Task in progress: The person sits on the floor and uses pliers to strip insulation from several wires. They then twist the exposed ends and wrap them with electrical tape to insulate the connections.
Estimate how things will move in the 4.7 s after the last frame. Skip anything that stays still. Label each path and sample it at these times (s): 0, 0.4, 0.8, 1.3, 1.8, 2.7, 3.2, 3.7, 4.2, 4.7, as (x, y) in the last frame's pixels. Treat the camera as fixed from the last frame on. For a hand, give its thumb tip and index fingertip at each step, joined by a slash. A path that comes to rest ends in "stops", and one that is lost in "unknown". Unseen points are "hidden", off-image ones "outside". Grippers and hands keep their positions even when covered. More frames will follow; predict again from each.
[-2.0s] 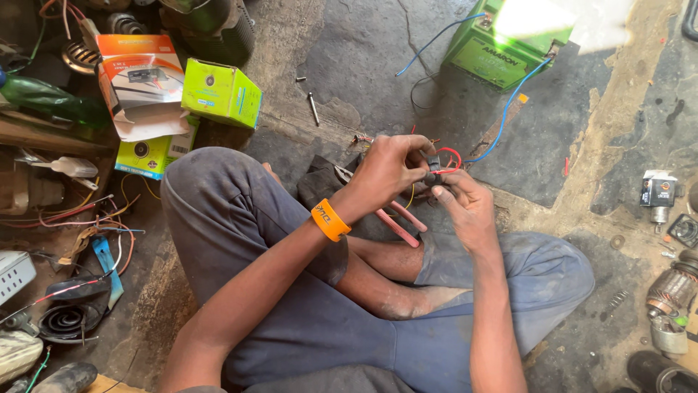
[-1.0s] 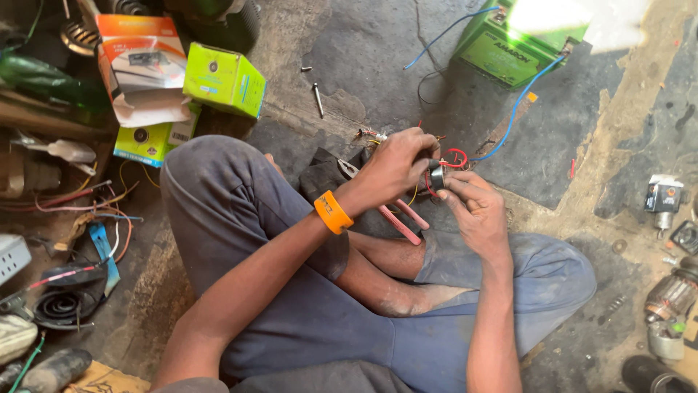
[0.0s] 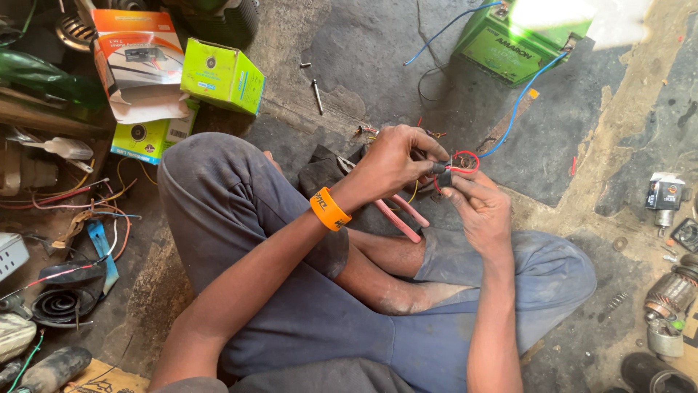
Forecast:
black electrical tape roll: (443, 175) (447, 173) (458, 171) (448, 159) (435, 181) (471, 179) (454, 181) (433, 164) (439, 173) (462, 165)
red wire: (454, 169) (453, 157) (436, 191) (445, 174) (449, 175) (490, 214) (450, 187) (452, 156) (455, 164) (436, 171)
left hand: (433, 165)/(442, 159) (434, 151)/(440, 148) (439, 160)/(446, 154) (431, 172)/(431, 163) (429, 165)/(432, 160) (434, 184)/(441, 180) (441, 183)/(463, 166) (430, 150)/(436, 143) (428, 149)/(436, 144) (429, 174)/(436, 168)
right hand: (446, 193)/(445, 177) (452, 188)/(449, 176) (477, 188)/(467, 165) (445, 180)/(463, 155) (445, 187)/(449, 168) (469, 175)/(471, 166) (461, 184)/(452, 176) (447, 175)/(438, 163) (444, 185)/(436, 180) (448, 189)/(449, 159)

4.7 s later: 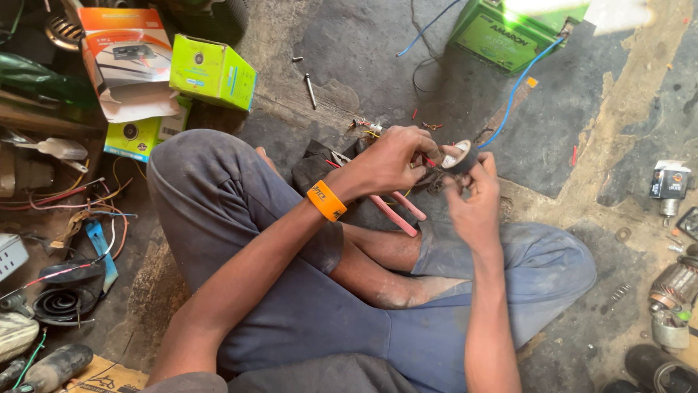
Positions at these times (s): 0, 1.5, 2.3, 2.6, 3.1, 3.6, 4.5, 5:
black electrical tape roll: (458, 156) (436, 175) (448, 155) (430, 156) (438, 154) (439, 163) (441, 157) (437, 170)
red wire: (432, 163) (436, 159) (453, 192) (449, 154) (454, 149) (454, 155) (448, 170) (442, 193)
left hand: (424, 166)/(432, 160) (427, 154)/(437, 147) (432, 173)/(453, 160) (426, 147)/(432, 139) (427, 143)/(435, 135) (426, 153)/(432, 140) (431, 155)/(440, 144) (433, 159)/(439, 148)
right hand: (444, 181)/(444, 151) (450, 174)/(450, 165) (445, 166)/(441, 158) (447, 163)/(440, 153) (441, 166)/(440, 153) (446, 168)/(442, 160) (444, 168)/(440, 157) (447, 172)/(449, 157)

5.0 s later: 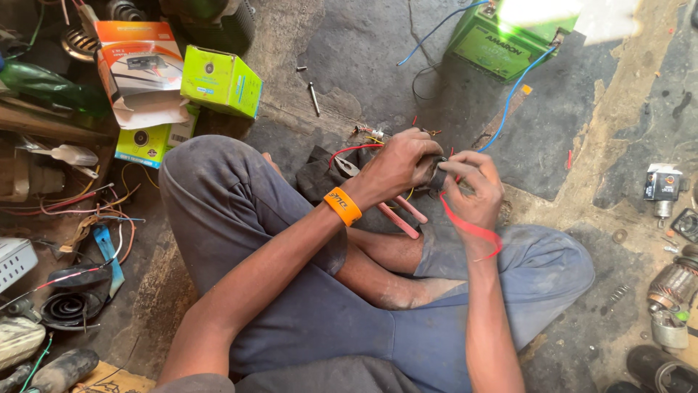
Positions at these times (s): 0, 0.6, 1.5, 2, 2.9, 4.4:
black electrical tape roll: (438, 175) (463, 163) (434, 161) (443, 160) (436, 163) (466, 162)
red wire: (443, 196) (458, 191) (451, 157) (457, 144) (446, 169) (455, 186)
left hand: (433, 164)/(440, 153) (438, 177)/(443, 170) (428, 151)/(431, 143) (421, 147)/(433, 138) (428, 155)/(432, 149) (435, 175)/(444, 167)
right hand: (447, 177)/(449, 162) (462, 163)/(475, 151) (436, 172)/(431, 166) (453, 178)/(443, 164) (442, 179)/(458, 150) (459, 163)/(469, 152)

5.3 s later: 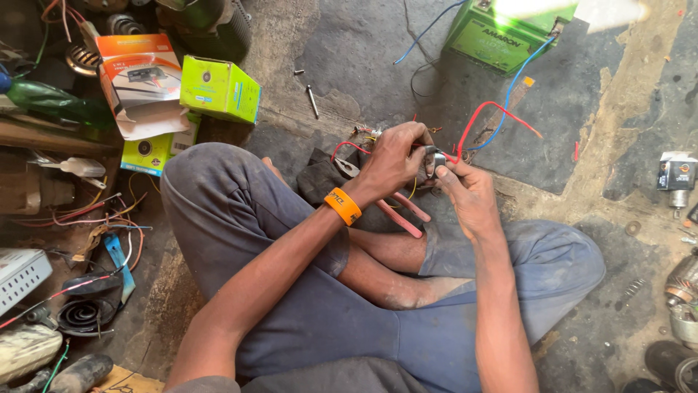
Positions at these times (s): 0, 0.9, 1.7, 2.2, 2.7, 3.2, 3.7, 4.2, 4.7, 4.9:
black electrical tape roll: (434, 162) (455, 150) (437, 152) (438, 174) (440, 169) (435, 186) (530, 159) (497, 168) stops
red wire: (450, 158) (451, 168) (450, 158) (450, 158) (437, 156) (435, 157) (443, 126) (451, 148) (453, 157) (462, 155)
left hand: (421, 148)/(422, 144) (434, 168)/(433, 166) (437, 151)/(431, 174) (429, 151)/(427, 150) (440, 165)/(421, 162) (437, 155)/(429, 161) (420, 107)/(406, 132) (446, 141)/(433, 157) (442, 137)/(437, 164) (422, 116)/(436, 151)
right hand: (440, 170)/(430, 163) (460, 159)/(464, 144) (444, 165)/(439, 160) (445, 169)/(437, 173) (426, 184)/(430, 157) (423, 181)/(432, 188) (505, 155)/(527, 156) (442, 171)/(449, 143) (448, 158)/(444, 153) (458, 153)/(454, 149)

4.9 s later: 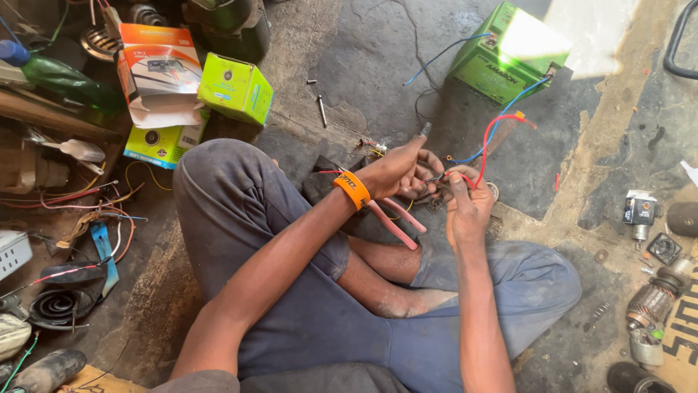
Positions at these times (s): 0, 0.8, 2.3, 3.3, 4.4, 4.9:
red wire: (459, 177) (448, 173) (453, 177) (451, 178) (437, 159) (406, 108)
left hand: (424, 137)/(435, 171) (429, 155)/(427, 164) (442, 177)/(443, 196) (441, 183)/(442, 196) (413, 158)/(409, 156) (333, 79)/(346, 79)
right hand: (457, 175)/(452, 170) (456, 172)/(453, 170) (451, 181)/(449, 179) (454, 183)/(447, 172) (548, 175)/(539, 172) (512, 172)/(510, 169)

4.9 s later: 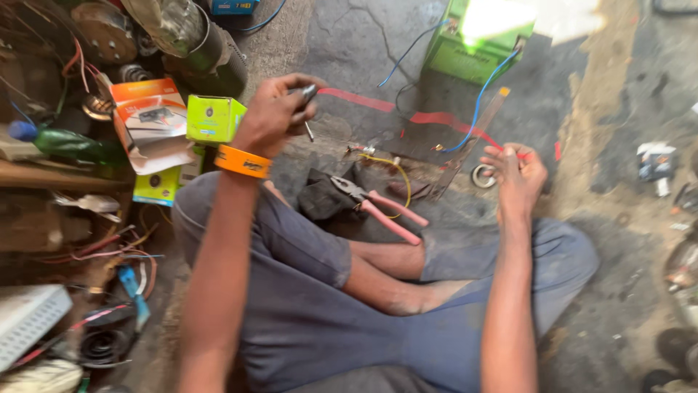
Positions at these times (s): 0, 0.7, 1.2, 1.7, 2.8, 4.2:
red wire: (387, 107) (366, 93) (373, 111) (348, 101) (393, 122) (393, 125)
pink-handled pliers: (377, 205) (377, 205) (360, 204) (386, 194) (407, 162) (401, 167)
left hand: (308, 94)/(321, 92) (328, 101)/(341, 85) (369, 120)/(377, 88) (302, 68)/(310, 45) (388, 140)/(393, 130) (394, 137)/(400, 131)
right hand: (509, 149)/(507, 146) (447, 160)/(442, 149) (388, 234)/(394, 198) (404, 219)/(402, 202) (417, 199)/(407, 164) (409, 186)/(399, 167)

